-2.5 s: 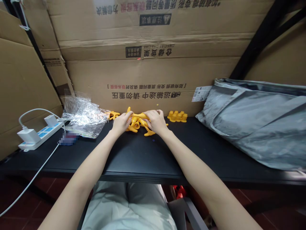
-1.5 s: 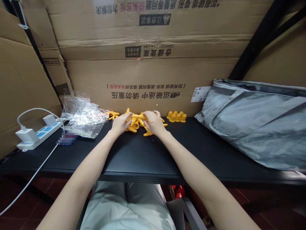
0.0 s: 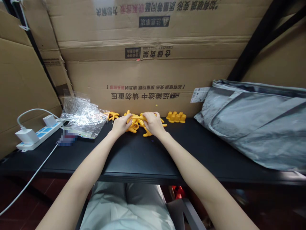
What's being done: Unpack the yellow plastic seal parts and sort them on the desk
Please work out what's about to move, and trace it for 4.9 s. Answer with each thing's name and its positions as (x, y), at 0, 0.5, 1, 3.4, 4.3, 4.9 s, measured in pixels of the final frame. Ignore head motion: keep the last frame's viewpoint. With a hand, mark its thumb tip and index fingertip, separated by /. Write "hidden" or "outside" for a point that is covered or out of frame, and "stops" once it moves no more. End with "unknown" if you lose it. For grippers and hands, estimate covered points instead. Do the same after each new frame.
yellow T-handle corkscrew: (130, 116) (130, 117) (123, 115) (106, 117) stops
yellow plastic corkscrew sleeve: (143, 118) (143, 118) (157, 113) (176, 121) stops
left hand: (130, 120)/(132, 115) (131, 121)/(131, 116) (126, 119)/(126, 116) (110, 119)/(110, 117) (110, 117)/(108, 114) (127, 121)/(126, 120)
right hand: (143, 119)/(141, 116) (143, 120)/(141, 117) (154, 112)/(156, 111) (173, 122)/(171, 122) (175, 122)/(172, 122) (168, 116)/(166, 115)

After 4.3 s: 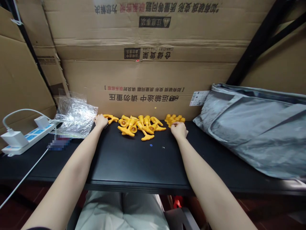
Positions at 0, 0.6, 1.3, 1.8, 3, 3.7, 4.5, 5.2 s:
yellow T-handle corkscrew: (125, 118) (125, 119) (130, 111) (126, 116) (126, 119) (126, 121) (125, 121) (122, 120)
yellow plastic corkscrew sleeve: hidden hidden (130, 116) (137, 120) (140, 123) (141, 124) (143, 122) (183, 126)
left hand: (107, 118)/(105, 116) (124, 123)/(124, 122) (128, 111)/(126, 112) (131, 123)/(133, 122) (126, 123)/(127, 118) (127, 125)/(128, 119) (125, 124)/(126, 119) (122, 122)/(122, 119)
right hand: (174, 125)/(171, 125) (167, 119)/(165, 118) (143, 115)/(140, 116) (137, 119)/(136, 118) (138, 124)/(137, 120) (140, 126)/(138, 123) (144, 124)/(141, 121) (180, 126)/(182, 125)

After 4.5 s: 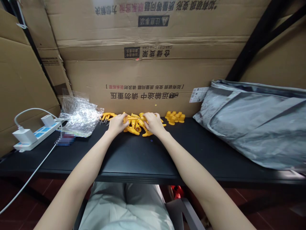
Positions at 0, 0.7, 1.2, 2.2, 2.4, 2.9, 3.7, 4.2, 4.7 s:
yellow T-handle corkscrew: (126, 118) (124, 117) (117, 115) (102, 111) (102, 110) (104, 115) stops
yellow plastic corkscrew sleeve: (144, 118) (182, 121) (180, 123) (177, 121) stops
yellow T-handle corkscrew: hidden (158, 118) (158, 118) (158, 118) (158, 118) (158, 118) (160, 116) (131, 114) (128, 118)
yellow plastic corkscrew sleeve: hidden hidden hidden hidden hidden hidden (156, 120) (141, 118) (140, 120)
left hand: (127, 121)/(127, 116) (124, 119)/(123, 117) (119, 118)/(120, 114) (105, 115)/(107, 112) (105, 116)/(107, 113) (110, 117)/(113, 116) (120, 112)/(124, 108) (132, 119)/(133, 110) (128, 121)/(129, 116)
right hand: (144, 121)/(141, 118) (180, 122)/(182, 121) (179, 126)/(178, 123) (179, 125)/(177, 124) (179, 125)/(177, 124) (177, 120)/(176, 119) (155, 120)/(155, 121) (142, 120)/(139, 116) (138, 122)/(137, 117)

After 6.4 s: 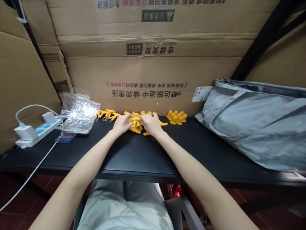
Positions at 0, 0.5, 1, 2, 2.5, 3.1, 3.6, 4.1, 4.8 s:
yellow T-handle corkscrew: (129, 118) (130, 118) (129, 118) (130, 120) (122, 110) (120, 109) (114, 111) (107, 107) (105, 111)
yellow plastic corkscrew sleeve: (142, 119) (142, 119) (142, 117) (143, 118) (186, 112) (188, 121) (185, 121) stops
left hand: (129, 122)/(132, 118) (131, 122)/(131, 118) (132, 122)/(131, 117) (133, 123)/(132, 122) (124, 114)/(125, 116) (122, 112)/(123, 113) (117, 112)/(117, 110) (111, 111)/(114, 108) (108, 112)/(107, 111)
right hand: (141, 120)/(139, 119) (142, 121)/(138, 116) (144, 118)/(140, 117) (145, 119)/(141, 117) (181, 112)/(185, 110) (186, 124)/(188, 120) (185, 124)/(185, 120) (186, 123)/(185, 121) (189, 120)/(188, 117)

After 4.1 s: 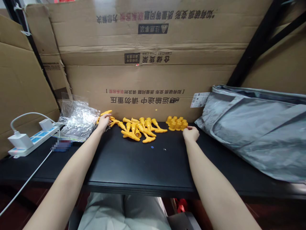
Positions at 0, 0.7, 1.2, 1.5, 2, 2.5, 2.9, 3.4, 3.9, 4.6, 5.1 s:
yellow T-handle corkscrew: (106, 114) (104, 117) (103, 117) (103, 117) (103, 117) (101, 119) (101, 119) hidden hidden hidden hidden
yellow T-handle corkscrew: (161, 130) (161, 130) (159, 130) (161, 131) (162, 133) (160, 124) (135, 124) (125, 121) (126, 123) stops
yellow plastic corkscrew sleeve: (155, 122) (155, 122) (155, 123) (156, 123) (159, 124) (155, 112) (148, 120) (140, 121) (142, 122) (142, 124) (148, 122)
left hand: (110, 117)/(112, 114) (106, 118)/(105, 117) (112, 123)/(112, 126) (116, 125)/(112, 124) (111, 121)/(111, 121) (116, 115)/(116, 115) (137, 127)/(138, 122) (126, 124)/(127, 119) (127, 125)/(128, 122) (128, 127)/(129, 123) (126, 126)/(126, 122)
right hand: (186, 130)/(185, 127) (189, 126)/(187, 123) (157, 128)/(156, 129) (158, 128)/(159, 130) (161, 130)/(162, 128) (158, 120)/(160, 114) (138, 122)/(140, 121) (139, 121)/(141, 120) (145, 124)/(141, 120) (139, 127)/(138, 121) (147, 124)/(147, 120)

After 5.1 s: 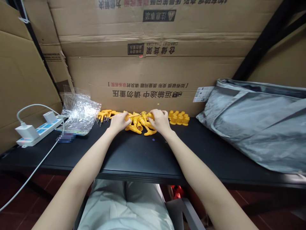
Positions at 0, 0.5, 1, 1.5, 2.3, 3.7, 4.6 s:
yellow T-handle corkscrew: (129, 116) (123, 113) (117, 113) (115, 110) (107, 110) (106, 112) (106, 112)
yellow plastic corkscrew sleeve: (151, 116) (178, 115) (178, 122) (178, 121) hidden (177, 122) (177, 122)
yellow corkscrew with sleeve: (151, 119) (151, 119) (151, 119) (151, 119) (151, 119) (153, 112) (139, 112)
left hand: (128, 119)/(128, 116) (122, 116)/(122, 113) (118, 116)/(120, 112) (117, 112)/(116, 107) (108, 116)/(110, 113) (123, 109)/(125, 106) (136, 119)/(132, 121)
right hand: (149, 117)/(149, 114) (174, 115)/(177, 115) (179, 122)/(181, 120) (172, 122)/(182, 119) (166, 116)/(167, 113) (154, 117)/(148, 112) (141, 121)/(135, 113)

